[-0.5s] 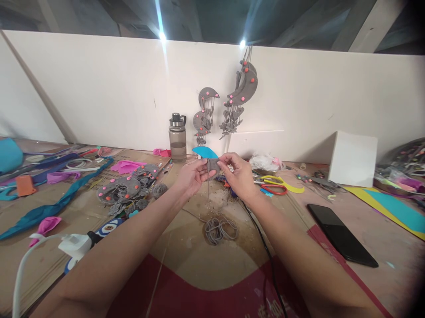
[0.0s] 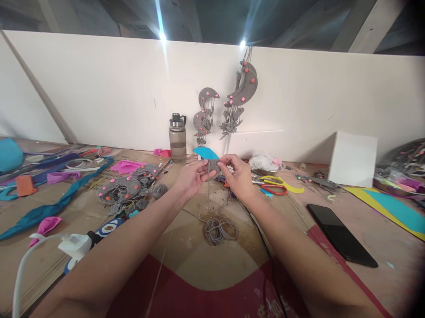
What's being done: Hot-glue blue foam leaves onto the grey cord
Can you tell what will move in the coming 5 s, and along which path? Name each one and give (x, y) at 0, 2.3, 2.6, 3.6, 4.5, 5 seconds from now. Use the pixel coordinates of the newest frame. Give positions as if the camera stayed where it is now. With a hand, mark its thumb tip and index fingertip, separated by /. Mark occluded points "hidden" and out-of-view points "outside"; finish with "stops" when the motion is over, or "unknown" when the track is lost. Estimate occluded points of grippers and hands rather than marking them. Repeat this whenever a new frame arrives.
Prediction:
blue foam crescent partly wrapped in grey cord: (209, 157) (192, 164) stops
blue hot glue gun: (230, 188) hidden (231, 166) (216, 177) stops
left hand: (208, 161)/(207, 161) (193, 168)/(192, 169) (194, 169)/(193, 171) (198, 171)/(196, 173) stops

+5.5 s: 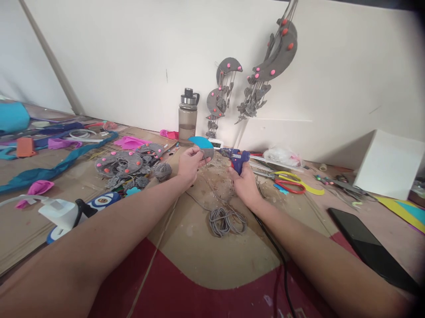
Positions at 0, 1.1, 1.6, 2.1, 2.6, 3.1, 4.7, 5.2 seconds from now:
blue foam crescent partly wrapped in grey cord: (204, 146) (204, 146) (206, 148) (216, 143) (229, 143) (230, 147) (224, 154) (223, 154)
blue hot glue gun: (236, 158) (238, 174) (238, 174) (238, 174) (238, 174) (238, 174) hidden hidden
left hand: (205, 152)/(202, 154) (205, 154)/(202, 155) (207, 154)/(205, 155) (215, 151)/(213, 153) (224, 152)/(223, 154) (233, 153)/(225, 157) (222, 158)/(222, 158) (221, 158)/(222, 158)

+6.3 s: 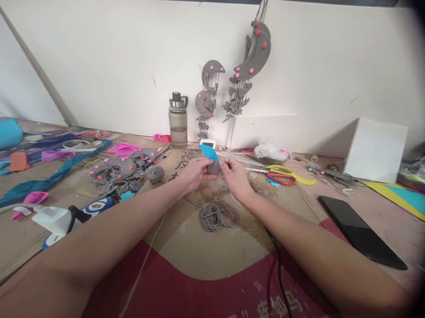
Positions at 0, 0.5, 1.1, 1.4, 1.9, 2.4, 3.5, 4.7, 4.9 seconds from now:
blue foam crescent partly wrapped in grey cord: (211, 156) (210, 156) (214, 156) (217, 151) (223, 154) (224, 153) (196, 146) (203, 149) (207, 151)
blue hot glue gun: (230, 170) (230, 170) (230, 170) (230, 170) (230, 170) (230, 170) (230, 170) (234, 152) (242, 150)
left hand: (214, 162)/(215, 162) (212, 161)/(213, 162) (216, 160)/(211, 162) (221, 168)/(215, 160) (219, 163)/(216, 161) (218, 159)/(214, 160) (193, 150)/(191, 153) (201, 153)/(198, 155) (203, 154)/(200, 155)
right hand: (221, 162)/(220, 165) (220, 162)/(219, 164) (221, 162)/(221, 165) (221, 161)/(219, 164) (220, 164)/(218, 166) (220, 163)/(218, 165) (229, 162)/(231, 170) (229, 168)/(230, 159) (233, 166)/(234, 157)

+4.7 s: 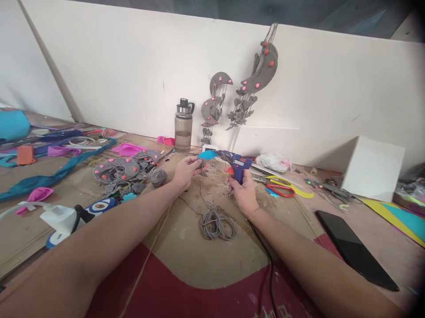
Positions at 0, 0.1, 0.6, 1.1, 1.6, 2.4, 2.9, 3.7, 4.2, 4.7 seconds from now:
blue foam crescent partly wrapped in grey cord: (207, 156) (210, 159) (207, 160) (213, 159) (213, 159) (210, 157) (209, 154) (218, 160) (222, 162) (222, 165)
blue hot glue gun: (237, 163) (244, 162) (231, 168) (228, 171) (229, 172) (230, 171) (233, 169) (222, 172) hidden hidden
left hand: (204, 160)/(201, 161) (206, 161)/(203, 162) (207, 162)/(204, 164) (208, 164)/(206, 164) (208, 164)/(206, 165) (205, 161)/(203, 161) (204, 159)/(201, 159) (213, 164)/(212, 165) stops
right hand: (231, 177)/(232, 168) (235, 175)/(236, 166) (227, 178)/(228, 169) (225, 179)/(226, 171) (224, 180)/(226, 171) (226, 180)/(228, 170) (229, 179)/(231, 171) (220, 175)/(226, 172) (222, 171)/(223, 173) (226, 170)/(225, 173)

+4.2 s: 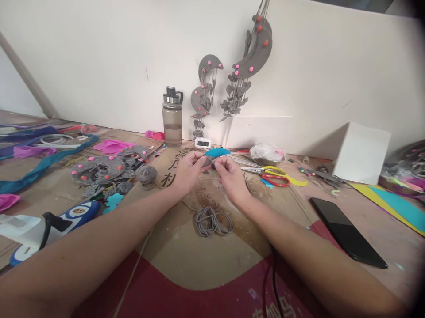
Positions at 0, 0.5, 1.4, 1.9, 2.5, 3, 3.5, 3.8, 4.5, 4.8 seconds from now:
blue foam crescent partly wrapped in grey cord: (215, 155) (215, 157) (217, 158) (220, 159) (222, 160) (212, 158) (211, 159) (212, 160) (203, 155) (196, 150)
left hand: (209, 158)/(207, 159) (207, 157)/(204, 160) (207, 161)/(205, 163) (210, 161)/(209, 162) (217, 165)/(212, 164) (216, 165)/(214, 168) (213, 164)/(211, 168) (214, 163)/(209, 168) (204, 158)/(202, 159) (198, 153)/(194, 156)
right hand: (216, 163)/(216, 166) (220, 162)/(219, 166) (221, 163)/(220, 168) (224, 163)/(223, 169) (223, 165)/(224, 169) (220, 166)/(218, 166) (221, 165)/(219, 165) (223, 166)/(220, 169) (220, 168)/(217, 172) (213, 178)/(209, 180)

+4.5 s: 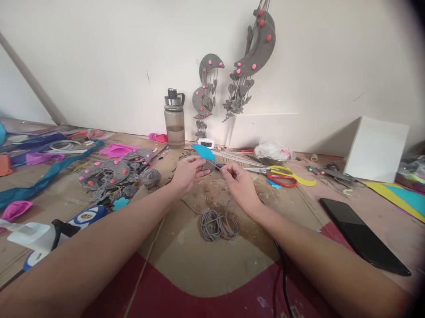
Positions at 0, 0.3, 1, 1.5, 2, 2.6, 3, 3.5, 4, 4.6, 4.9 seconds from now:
blue foam crescent partly wrapped in grey cord: (206, 156) (199, 152) (191, 151) (198, 151) stops
blue hot glue gun: hidden (232, 171) (232, 171) (231, 171) (234, 156) (226, 164) (226, 165) (227, 164) (229, 163) (234, 161) (235, 161)
left hand: (208, 159)/(205, 161) (201, 155)/(197, 158) (195, 154)/(188, 160) (200, 156)/(195, 158) (199, 157)/(194, 159) (203, 159)/(198, 160) (205, 160)/(200, 161) (201, 158)/(198, 158) stops
right hand: (224, 170)/(221, 173) (217, 180)/(213, 182) (190, 275)/(192, 251) (237, 180)/(239, 177) (230, 173)/(231, 168) (220, 176)/(219, 169) (219, 177)/(219, 170) (221, 177)/(222, 167) (222, 176)/(223, 169) (227, 172)/(229, 168) (230, 170)/(233, 170)

